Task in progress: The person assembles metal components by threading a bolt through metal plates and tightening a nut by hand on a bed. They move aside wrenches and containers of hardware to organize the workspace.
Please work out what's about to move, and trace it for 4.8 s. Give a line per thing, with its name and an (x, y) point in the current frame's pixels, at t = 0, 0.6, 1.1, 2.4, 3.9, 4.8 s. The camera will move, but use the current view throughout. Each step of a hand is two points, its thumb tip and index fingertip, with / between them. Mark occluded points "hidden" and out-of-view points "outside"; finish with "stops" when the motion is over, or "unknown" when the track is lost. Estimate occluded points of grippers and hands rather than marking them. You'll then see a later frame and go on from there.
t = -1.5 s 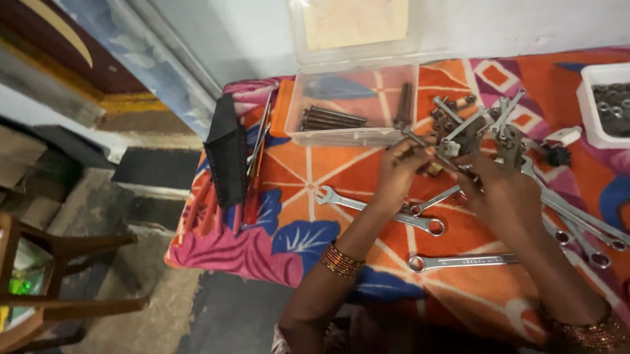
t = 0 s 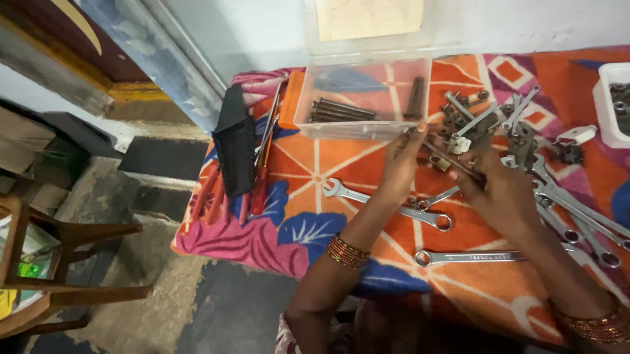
long dark metal bolt with nut: (447, 158) (457, 139) (465, 137) (453, 150) (458, 146) (467, 140)
left hand: (420, 128)/(438, 130) (436, 134)/(446, 121) (436, 133)/(439, 120) (443, 140)/(447, 122) (451, 149)/(450, 128) (451, 152)/(451, 124)
right hand: (459, 172)/(468, 158) (471, 161)/(478, 152) (474, 161)/(483, 151) (464, 168)/(474, 158) (470, 163)/(479, 150) (476, 159)/(487, 146)

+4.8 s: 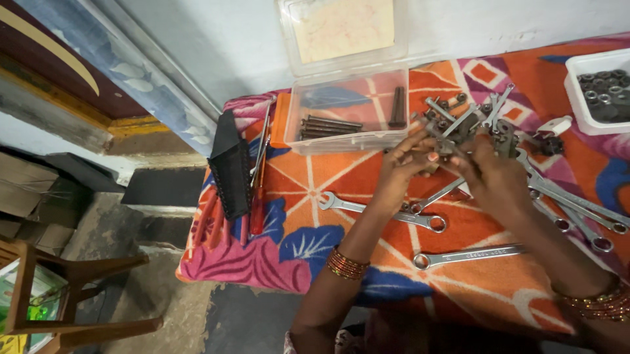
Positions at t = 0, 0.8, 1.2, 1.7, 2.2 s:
long dark metal bolt with nut: (446, 145) (440, 158) (436, 158) (463, 165) (399, 150)
left hand: (432, 157)/(430, 131) (425, 149)/(426, 129) (414, 142)/(419, 132) (441, 156)/(443, 166) (377, 131)/(375, 146)
right hand: (456, 161)/(465, 148) (447, 173)/(449, 163) (456, 172)/(450, 167) (455, 175)/(454, 163) (451, 197)/(441, 184)

